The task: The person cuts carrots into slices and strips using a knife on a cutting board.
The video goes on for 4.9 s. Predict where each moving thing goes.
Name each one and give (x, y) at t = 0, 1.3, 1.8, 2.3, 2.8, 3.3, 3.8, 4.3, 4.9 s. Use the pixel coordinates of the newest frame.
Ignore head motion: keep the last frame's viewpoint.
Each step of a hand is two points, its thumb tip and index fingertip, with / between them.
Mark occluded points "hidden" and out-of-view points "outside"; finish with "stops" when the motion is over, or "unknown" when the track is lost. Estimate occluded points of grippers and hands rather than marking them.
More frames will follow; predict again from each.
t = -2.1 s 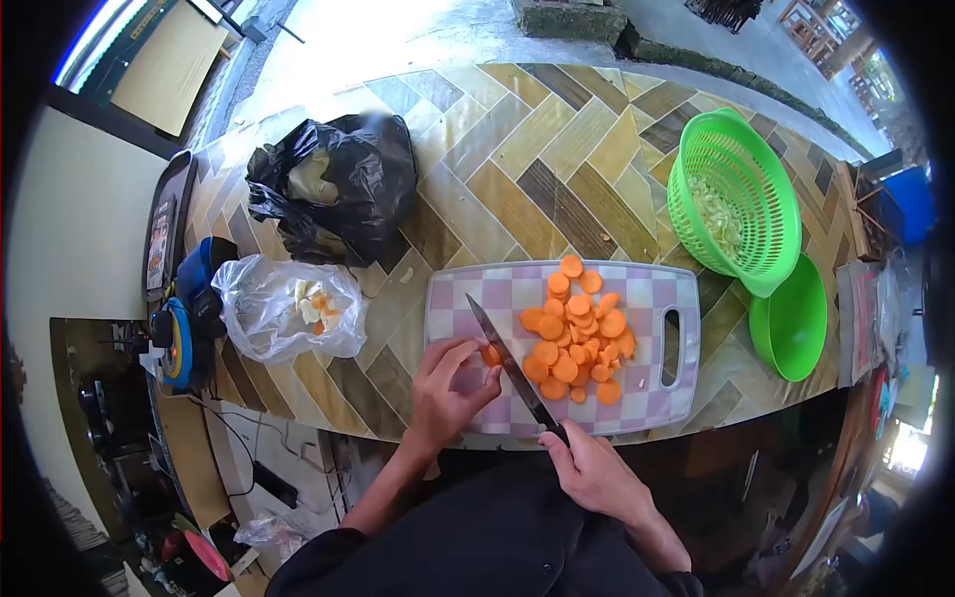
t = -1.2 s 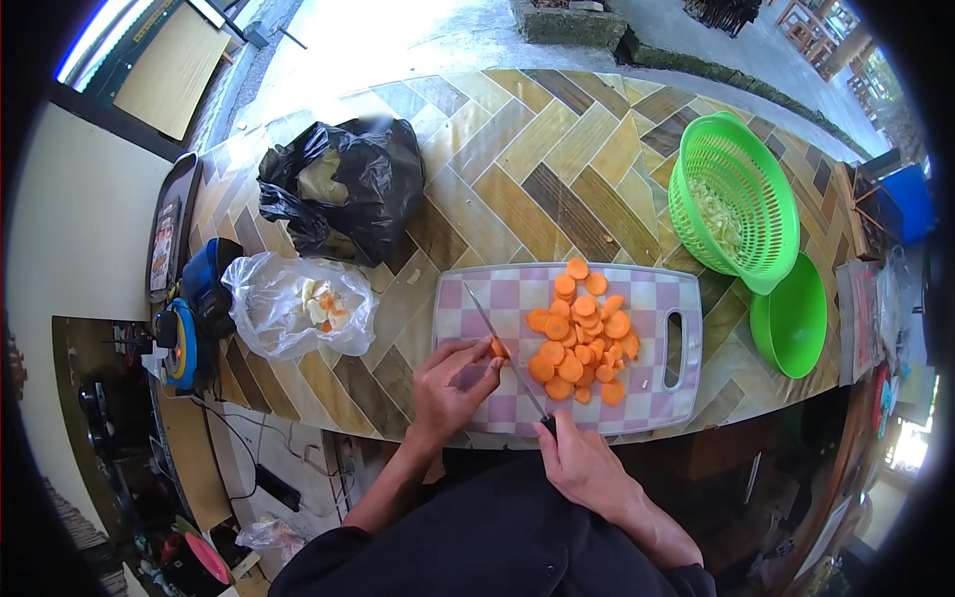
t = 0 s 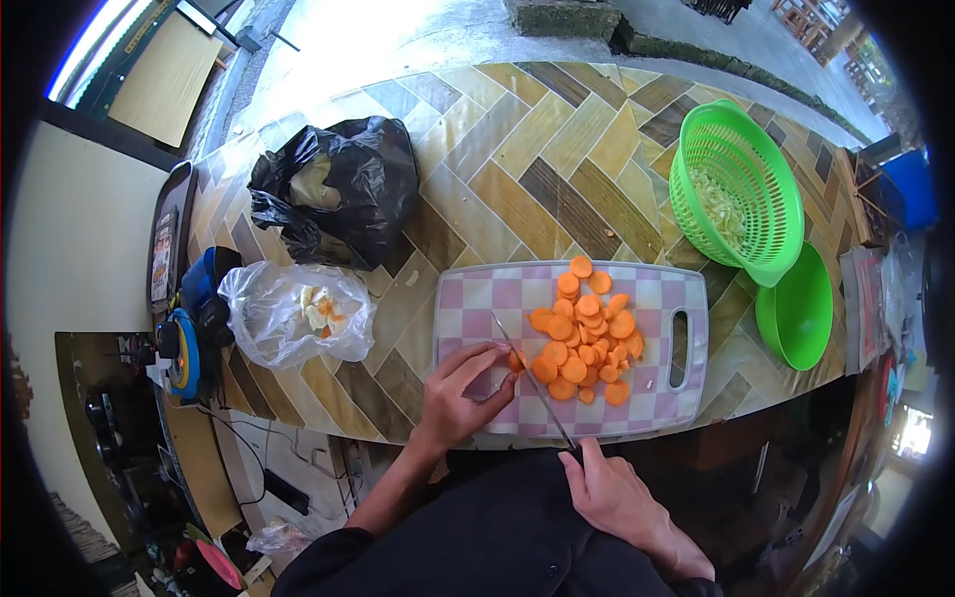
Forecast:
kitchen knife with black handle: (540, 391) (519, 362) (519, 358) (519, 355) (537, 374) (544, 387) (544, 398) (544, 403) (539, 405)
small carrot end piece: (513, 360) (509, 351) (512, 352) (503, 358) (505, 358) (517, 367) (522, 376) stops
left hand: (510, 378)/(504, 348) (508, 369)/(496, 344) (508, 369)/(497, 345) (500, 373)/(493, 345) (502, 374)/(497, 343) (512, 385)/(512, 362) (523, 393)/(512, 361) (523, 397)/(512, 367) (523, 398)/(508, 367)
right hand: (563, 461)/(583, 456) (548, 434)/(562, 423) (544, 428)/(562, 424) (544, 421)/(557, 416) (563, 442)/(573, 436) (569, 459)/(582, 454) (571, 467)/(581, 455) stops

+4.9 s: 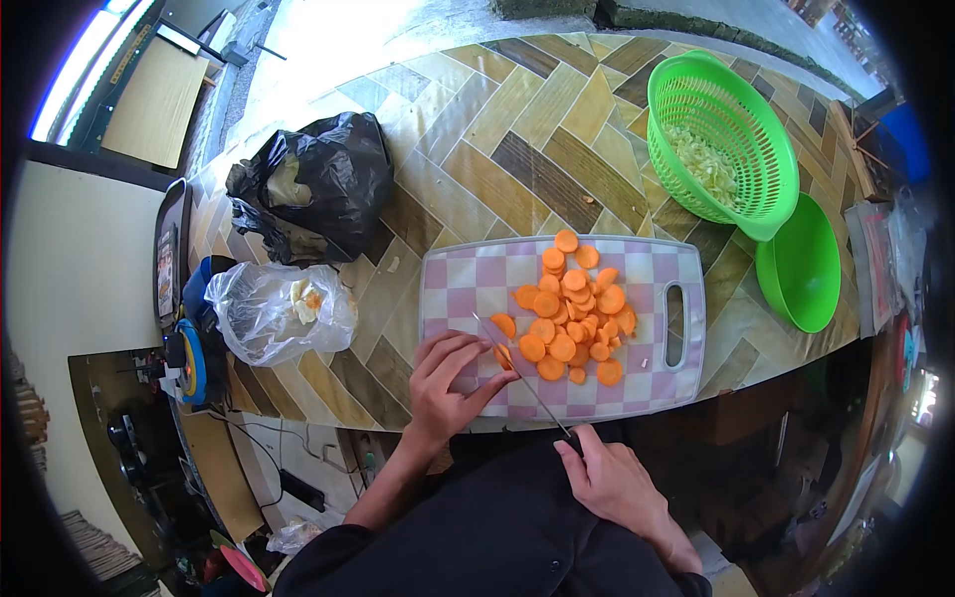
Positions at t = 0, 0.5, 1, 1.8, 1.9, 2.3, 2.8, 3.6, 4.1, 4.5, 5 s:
kitchen knife with black handle: (528, 384) (530, 385) (512, 360) (525, 378) (526, 380) (528, 384) (509, 358) (544, 378) (682, 312) (639, 254) (645, 226)
small carrot end piece: (501, 357) (508, 361) (503, 360) (499, 356) (499, 356) (499, 354) (497, 353) (475, 348) (487, 337) (475, 325) (485, 307)
left hand: (510, 377)/(490, 346) (511, 382)/(501, 353) (502, 377)/(492, 346) (498, 377)/(487, 346) (500, 377)/(488, 346) (500, 376)/(490, 349) (497, 373)/(486, 350) (480, 363)/(464, 336) (503, 360)/(484, 321) (495, 336)/(475, 305) (504, 316)/(484, 288)
right hand: (560, 449)/(576, 441) (561, 447)/(579, 441) (547, 425)/(565, 422) (560, 439)/(578, 434) (560, 441)/(579, 435) (563, 446)/(583, 438) (541, 421)/(564, 418) (576, 444)/(590, 435) (665, 379)/(657, 382) (648, 315)/(648, 315) (658, 284)/(657, 297)

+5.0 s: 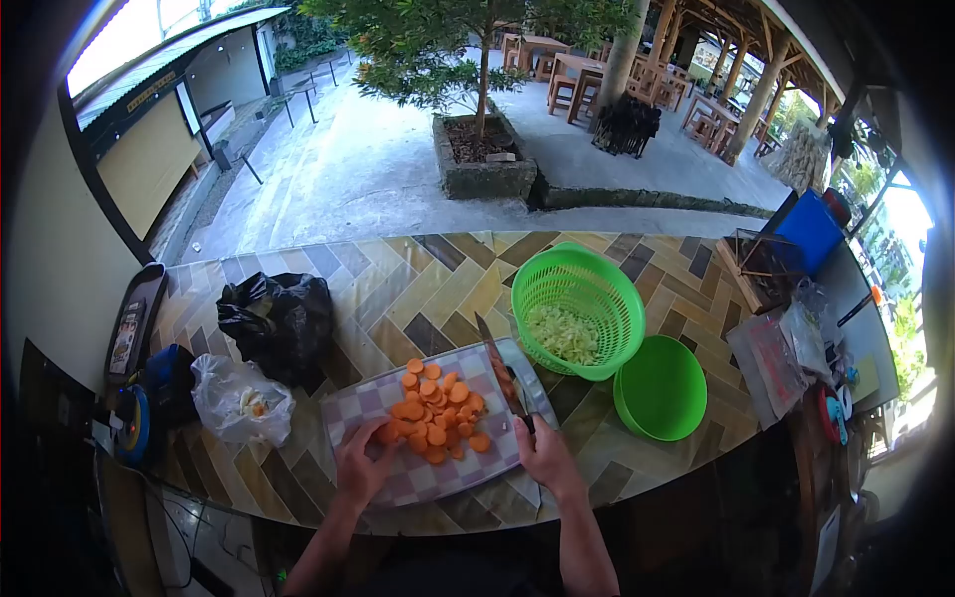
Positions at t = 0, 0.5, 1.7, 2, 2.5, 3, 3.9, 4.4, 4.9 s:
kitchen knife with black handle: (507, 381) (513, 379) (466, 442) (439, 470) (427, 483) (424, 485) (408, 466) (434, 490) (428, 493)
small carrot end piece: (386, 433) (386, 430) (398, 460) stops
left hand: (400, 442)/(387, 419) (396, 439)/(385, 419) (401, 477)/(390, 454) (393, 474)/(384, 452) stops
right hand: (516, 420)/(522, 432) (519, 418)/(522, 429) (493, 492)/(500, 463) (475, 519)/(462, 482) (465, 531)/(447, 495) (462, 535)/(445, 497) (439, 511)/(422, 472) (467, 535)/(450, 497) (460, 537)/(443, 499)

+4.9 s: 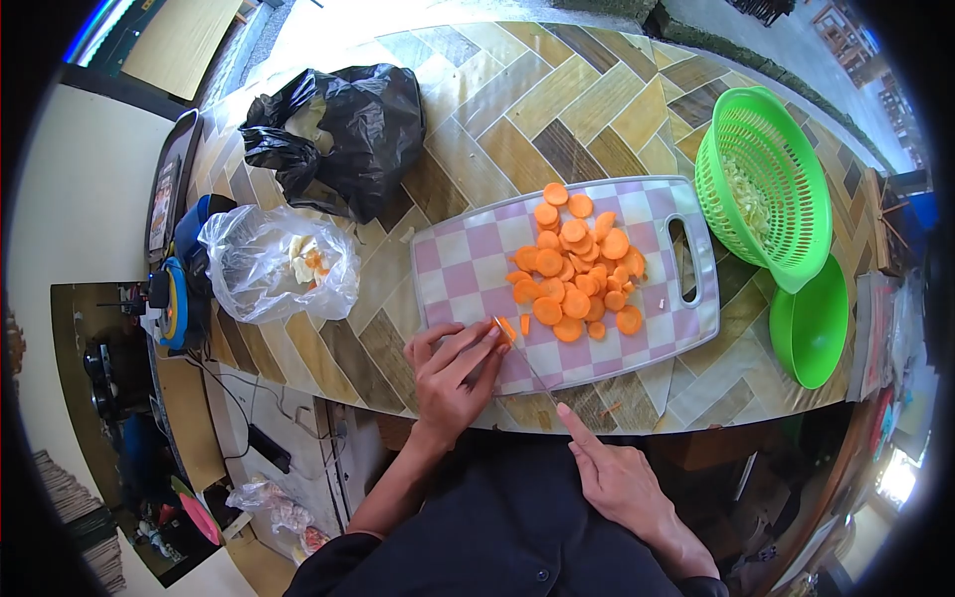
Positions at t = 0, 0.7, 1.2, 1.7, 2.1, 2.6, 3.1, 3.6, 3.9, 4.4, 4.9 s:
kitchen knife with black handle: (545, 388) (527, 360) (531, 363) (558, 403) (544, 394) (518, 351) (532, 372) (527, 364) (544, 382) (540, 385) (534, 379)
right hand: (574, 455)/(564, 401) (561, 427)/(546, 373) (567, 434)/(555, 382) (589, 472)/(581, 421) (576, 461)/(567, 408) (555, 419)/(540, 364) (565, 438)/(554, 383) (562, 431)/(550, 377) (575, 449)/(565, 394) (574, 454)/(556, 401) (571, 453)/(555, 392)

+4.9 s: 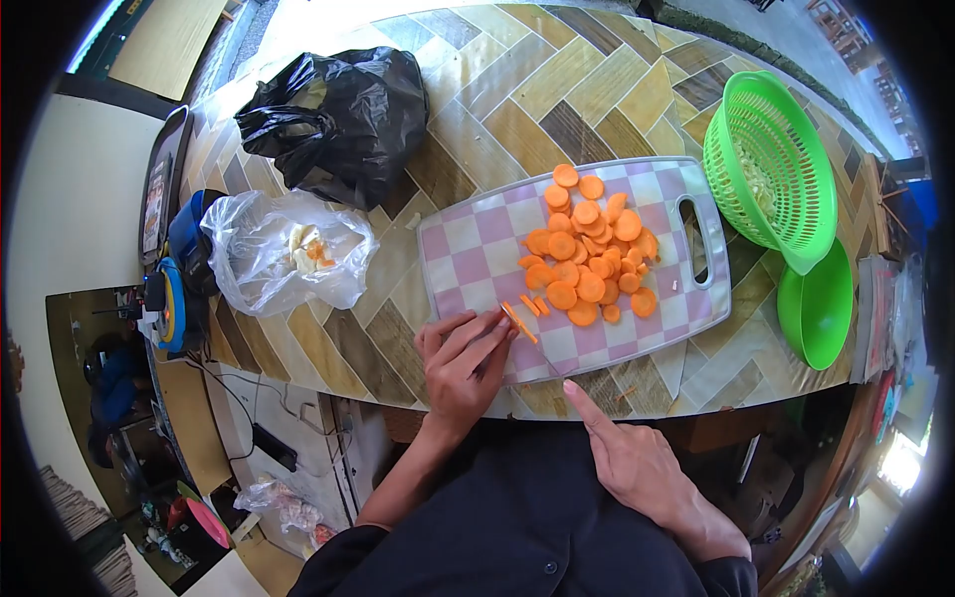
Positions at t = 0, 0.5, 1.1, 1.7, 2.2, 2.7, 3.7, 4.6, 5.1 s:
kitchen knife with black handle: (551, 366) (537, 346) (566, 382) (555, 376) (534, 348) (549, 363) (571, 377) (571, 380) (575, 371)
right hand: (590, 440)/(573, 378) (578, 418)/(560, 359) (606, 452)/(592, 396) (596, 445)/(578, 389) (575, 419)/(556, 359) (591, 430)/(575, 377) (605, 450)/(594, 392) (609, 450)/(596, 397) (608, 441)/(596, 386)

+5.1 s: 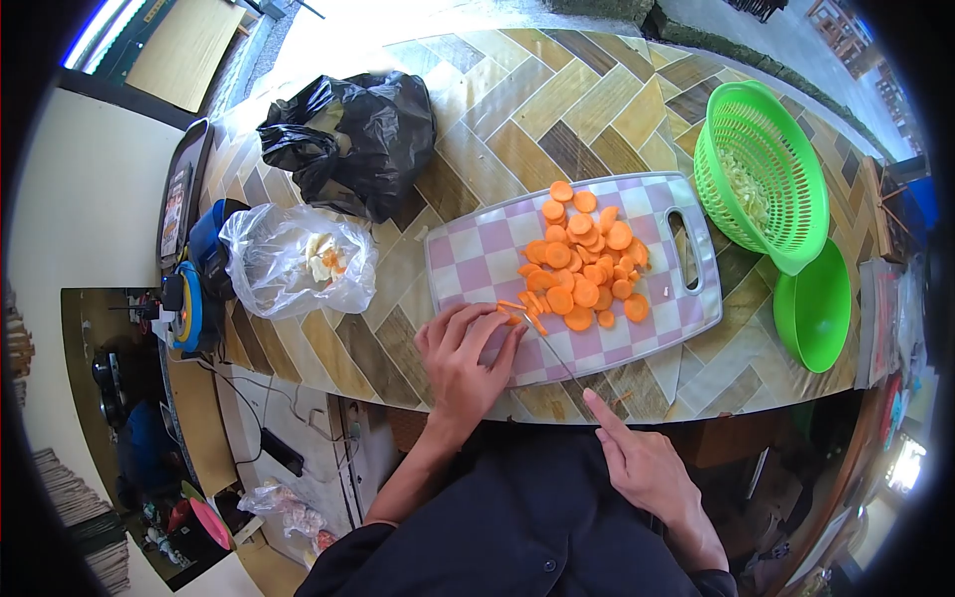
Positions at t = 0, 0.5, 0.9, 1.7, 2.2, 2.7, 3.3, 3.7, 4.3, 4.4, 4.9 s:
kitchen knife with black handle: (570, 373) (566, 365) (553, 376) (554, 377) (549, 376) (548, 376) (524, 347) (543, 359) (526, 341) (526, 340) (551, 359)
small carrot end piece: (512, 319) (506, 333) (507, 332) (507, 327) (508, 329) (508, 328) (506, 328) (524, 339) stops
left hand: (511, 333)/(502, 315) (509, 348)/(500, 323) (505, 347)/(503, 336) (501, 345)/(500, 335) (501, 348)/(501, 336) (501, 347)/(501, 336) (500, 347)/(499, 336) (511, 358)/(515, 346) stops
right hand: (602, 441)/(590, 387) (600, 431)/(588, 379) (591, 441)/(577, 390) (595, 443)/(577, 392) (592, 450)/(575, 391) (592, 450)/(574, 390) (568, 415)/(548, 358) (584, 427)/(567, 371) (568, 409)/(549, 353) (569, 409)/(549, 353) (585, 424)/(572, 367)

